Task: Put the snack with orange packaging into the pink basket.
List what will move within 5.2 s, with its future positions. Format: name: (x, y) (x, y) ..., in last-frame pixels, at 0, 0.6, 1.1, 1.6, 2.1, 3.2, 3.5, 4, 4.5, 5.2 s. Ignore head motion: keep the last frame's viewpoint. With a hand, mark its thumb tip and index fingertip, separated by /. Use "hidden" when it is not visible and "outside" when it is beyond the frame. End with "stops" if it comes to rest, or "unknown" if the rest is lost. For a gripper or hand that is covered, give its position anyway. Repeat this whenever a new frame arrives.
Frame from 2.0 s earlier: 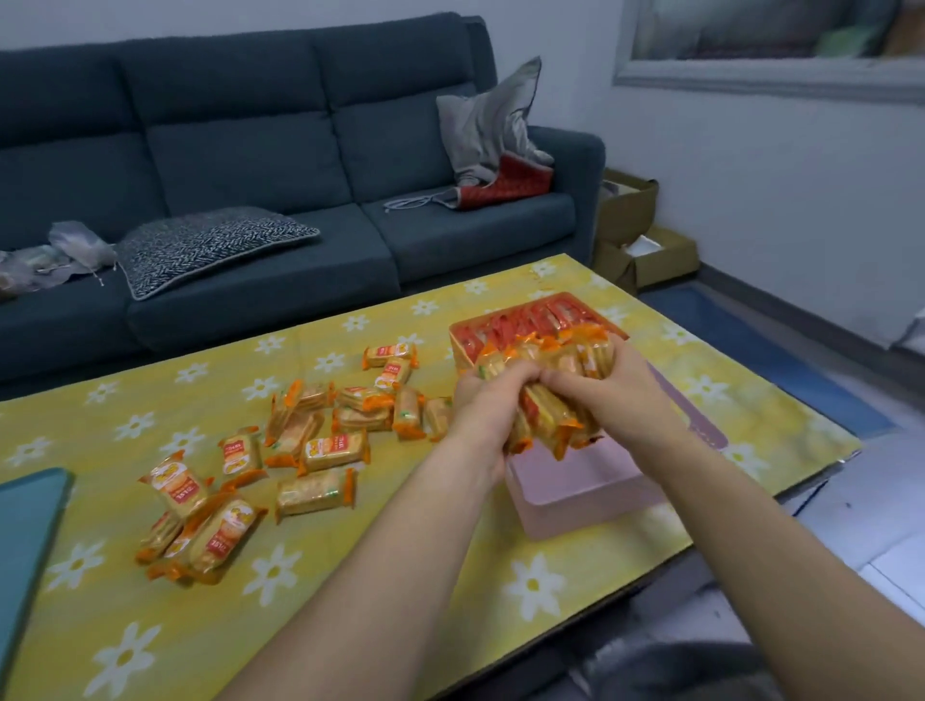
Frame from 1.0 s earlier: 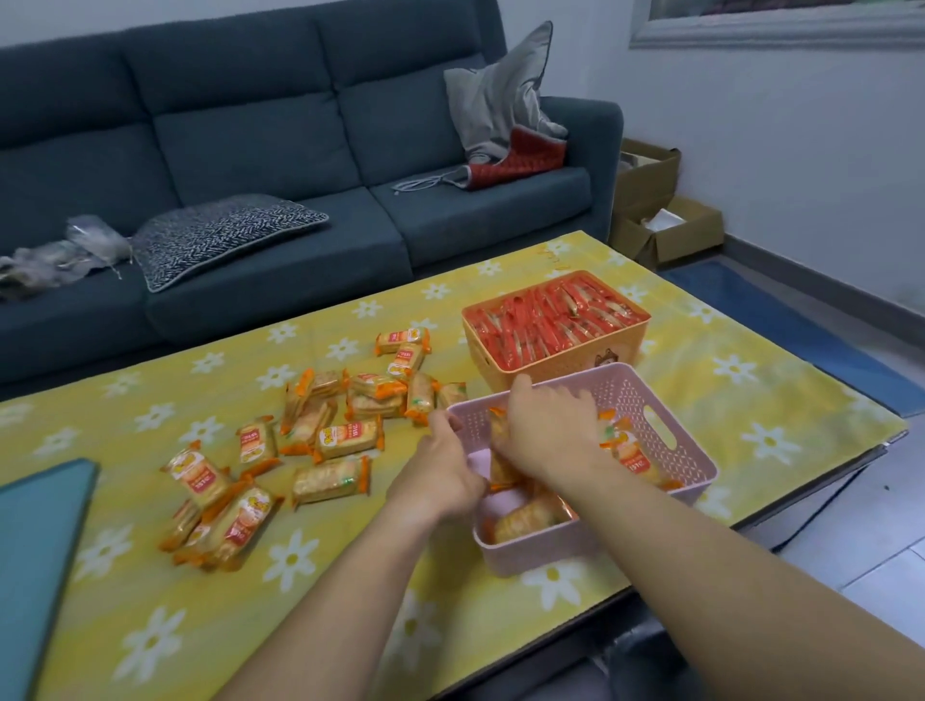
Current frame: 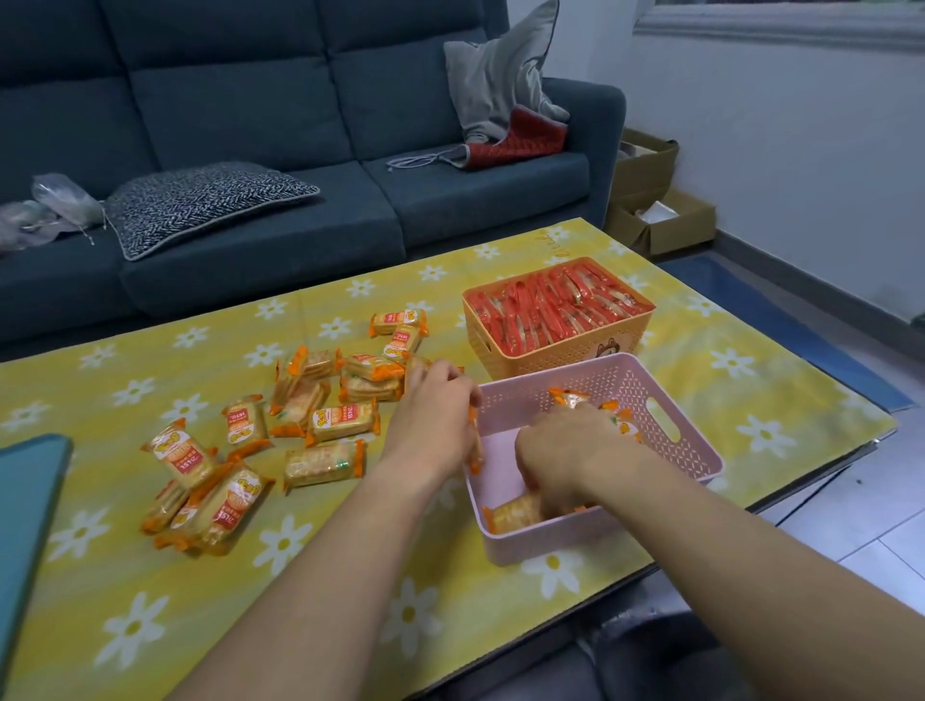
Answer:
bunch of orange-wrapped snacks: (556, 463) (548, 465) (553, 464) (533, 450) (550, 450) (576, 438) (570, 437) (574, 442) (570, 439) (564, 422)
left hand: (463, 414)/(478, 394) (517, 437)/(499, 382) (496, 429)/(495, 406) (512, 429)/(494, 381) (508, 418)/(511, 394) (521, 422)/(529, 392) (527, 422)/(526, 389) (545, 420)/(547, 387) (540, 416)/(549, 384) (567, 428)/(576, 391)
right hand: (536, 488)/(534, 471) (497, 398)/(501, 415) (563, 444)/(561, 437) (530, 414)/(506, 407) (545, 439)/(532, 418) (576, 407)/(575, 377) (542, 385)/(593, 389) (587, 426)/(564, 412) (603, 432)/(604, 423) (620, 406)/(602, 393)

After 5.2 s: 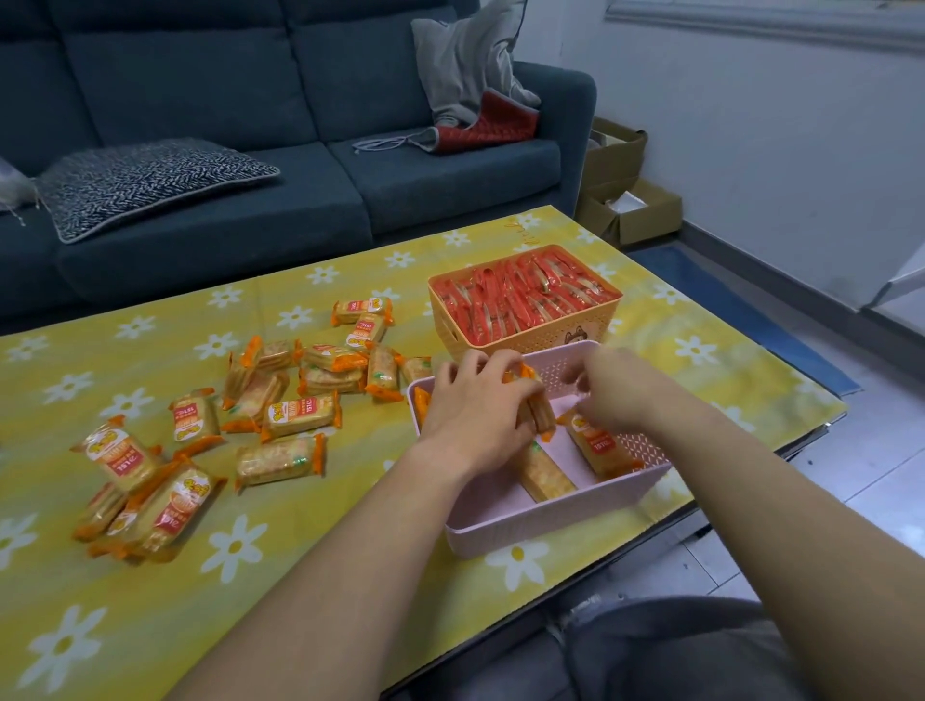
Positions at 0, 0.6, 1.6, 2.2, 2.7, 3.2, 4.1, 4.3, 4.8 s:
bunch of orange-wrapped snacks: (532, 412) (530, 408) (542, 397) (540, 394) (545, 398) (507, 392) stops
bunch of orange-wrapped snacks: (152, 499) (152, 499) hidden hidden hidden (119, 493) (147, 490) (134, 500) (367, 369)
left hand: (534, 418)/(542, 380) (531, 419)/(544, 384) (534, 415)/(561, 368) (542, 416)/(561, 369) (538, 401)/(556, 355) (207, 472)/(210, 455) (144, 491)/(112, 465) (136, 496)/(99, 481) (372, 368)/(332, 328)
right hand: (587, 395)/(569, 382) (583, 419)/(580, 412) (531, 486)/(564, 463) (587, 372)/(604, 346) (594, 373)/(594, 363) (291, 470)/(276, 433) (189, 487)/(193, 486) (123, 484)/(141, 478) (365, 360)/(376, 354)

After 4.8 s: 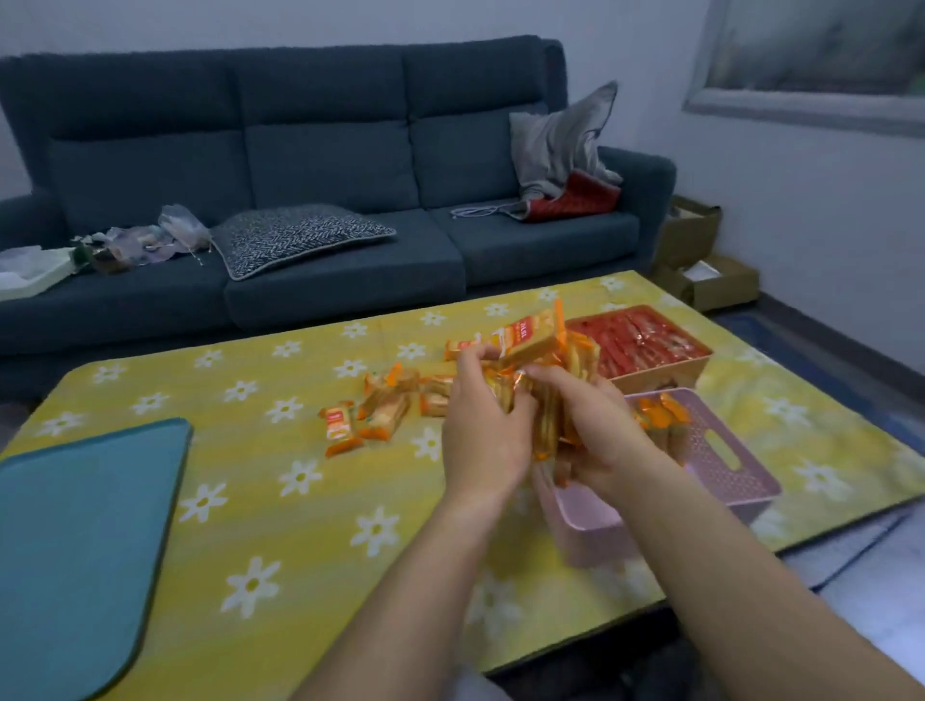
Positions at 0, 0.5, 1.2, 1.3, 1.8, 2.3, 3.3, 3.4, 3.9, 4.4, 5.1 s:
bunch of orange-wrapped snacks: (542, 379) (651, 471) (598, 494) (608, 488) (590, 473) (587, 472) (610, 474) (612, 474) (607, 480) (613, 485) (629, 473)
left hand: (526, 383)/(501, 351) (615, 413)/(611, 425) (532, 425)/(546, 426) (546, 434)/(558, 426) (553, 422)/(548, 409) (583, 445)/(545, 435) (593, 489)/(574, 452) (585, 481)/(573, 451) (604, 482)/(588, 434) (596, 467)/(597, 445) (626, 482)/(611, 438)
right hand: (526, 376)/(528, 374) (673, 423)/(695, 410) (610, 500)/(611, 496) (610, 471)/(613, 472) (596, 468)/(587, 452) (611, 454)/(584, 444) (635, 459)/(610, 436) (641, 454)/(610, 444) (627, 457)/(604, 449) (649, 478)/(641, 466) (654, 456)/(644, 439)

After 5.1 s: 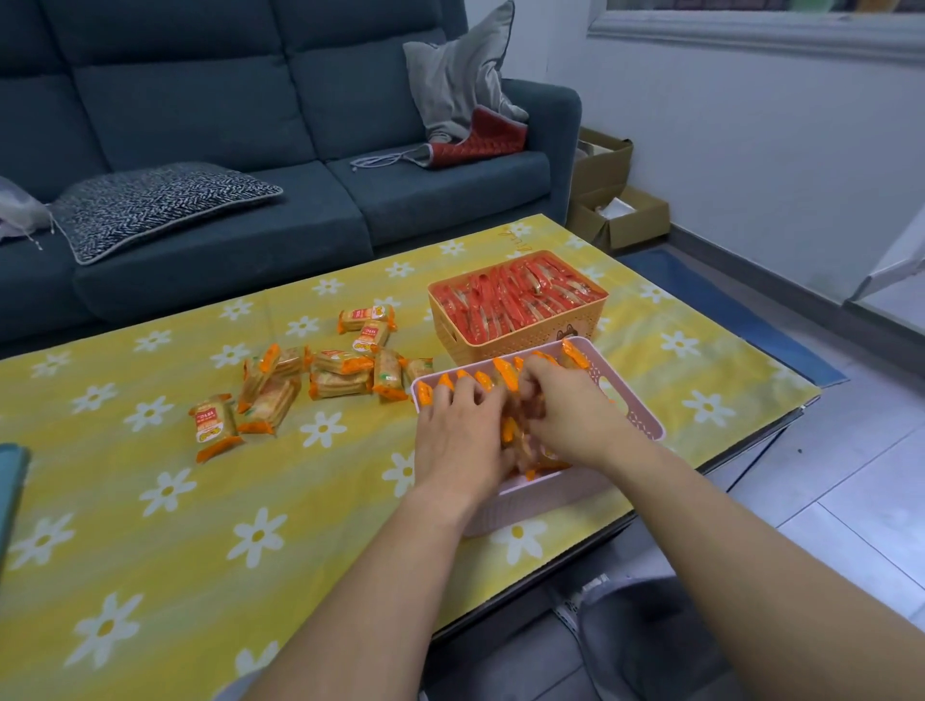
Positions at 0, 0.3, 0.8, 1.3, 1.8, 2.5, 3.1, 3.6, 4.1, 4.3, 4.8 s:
bunch of orange-wrapped snacks: (520, 437) (536, 440) (531, 439) (529, 428) (531, 431) (535, 425) (529, 427) (472, 446) (458, 404) stops
bunch of orange-wrapped snacks: (314, 380) (314, 380) (314, 380) (314, 380) (314, 380) (314, 380) (314, 380) (314, 380) (316, 379) (316, 380) (297, 402)
left hand: (519, 446)/(502, 401) (508, 432)/(501, 404) (503, 433)/(500, 405) (541, 437)/(502, 389) (522, 424)/(520, 396) (520, 423)/(516, 391) (530, 415)/(518, 393) (449, 399)/(447, 383) (265, 416)/(215, 373) (305, 397)/(255, 357) (284, 441)/(248, 404)
right hand: (545, 415)/(531, 400) (553, 426)/(565, 403) (522, 423)/(563, 373) (562, 417)/(539, 398) (570, 436)/(587, 420) (537, 413)/(561, 382) (544, 428)/(559, 434) (508, 383)/(515, 376) (349, 379)/(391, 363) (328, 378)/(384, 365) (334, 426)/(312, 346)

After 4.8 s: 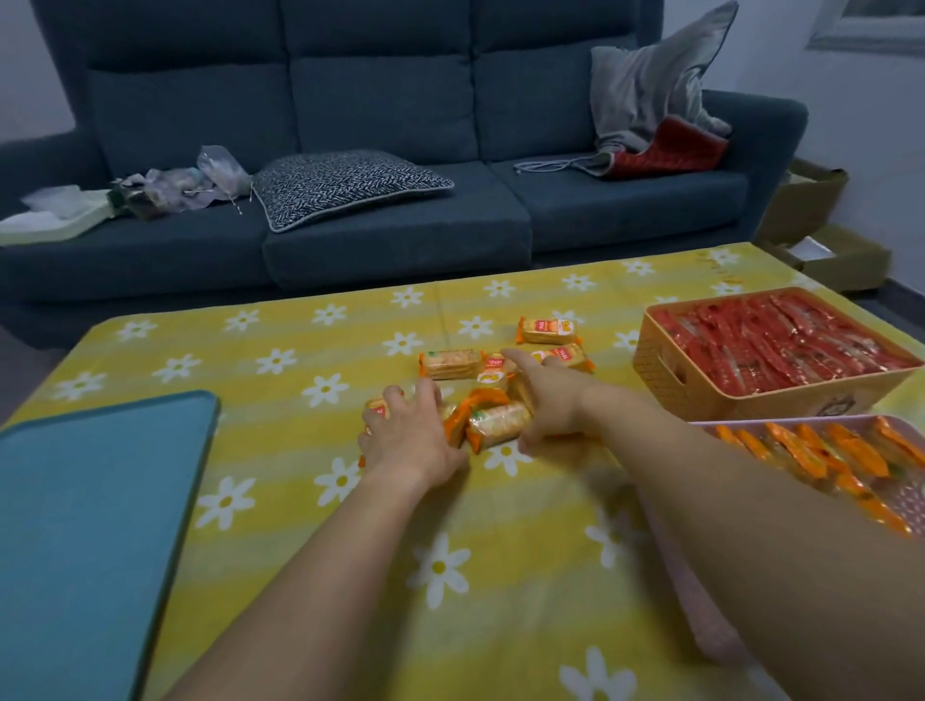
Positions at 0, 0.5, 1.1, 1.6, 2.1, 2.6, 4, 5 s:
bunch of orange-wrapped snacks: (477, 412) (464, 413) (514, 369) (910, 498) (920, 532) (847, 546) (901, 547) (806, 570)
left hand: (466, 456)/(433, 404) (458, 446)/(437, 387) (494, 359)/(478, 344) (921, 568)/(901, 443) outside/(873, 433) (794, 491)/(753, 453) (831, 516)/(802, 437) (755, 569)/(750, 547)
right hand: (522, 453)/(504, 353) (501, 450)/(471, 370) (530, 403)/(560, 306) outside/(916, 420) outside (859, 547)/(844, 490) outside (838, 574)/(794, 548)

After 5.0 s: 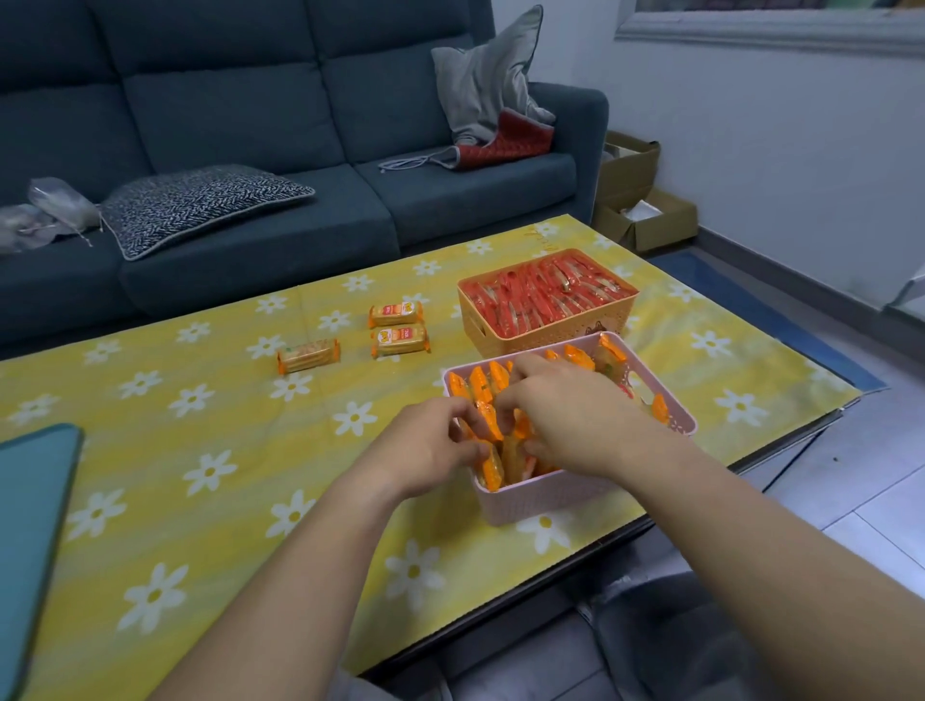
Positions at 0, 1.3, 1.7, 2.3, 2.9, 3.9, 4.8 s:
bunch of orange-wrapped snacks: (513, 441) (557, 428) (576, 423) (567, 430) (553, 439) (565, 429) (562, 433)
left hand: (487, 449)/(485, 436) (550, 450)/(535, 431) (530, 434)/(530, 430) (541, 447)/(555, 425) (536, 433)/(551, 431) (570, 457)/(551, 410) (564, 461)/(557, 384)
right hand: (528, 438)/(503, 428) (587, 399)/(574, 393) (639, 415)/(626, 373) (601, 392)/(566, 395) (574, 438)/(549, 409) (566, 443)/(559, 408) (563, 393)/(558, 399)

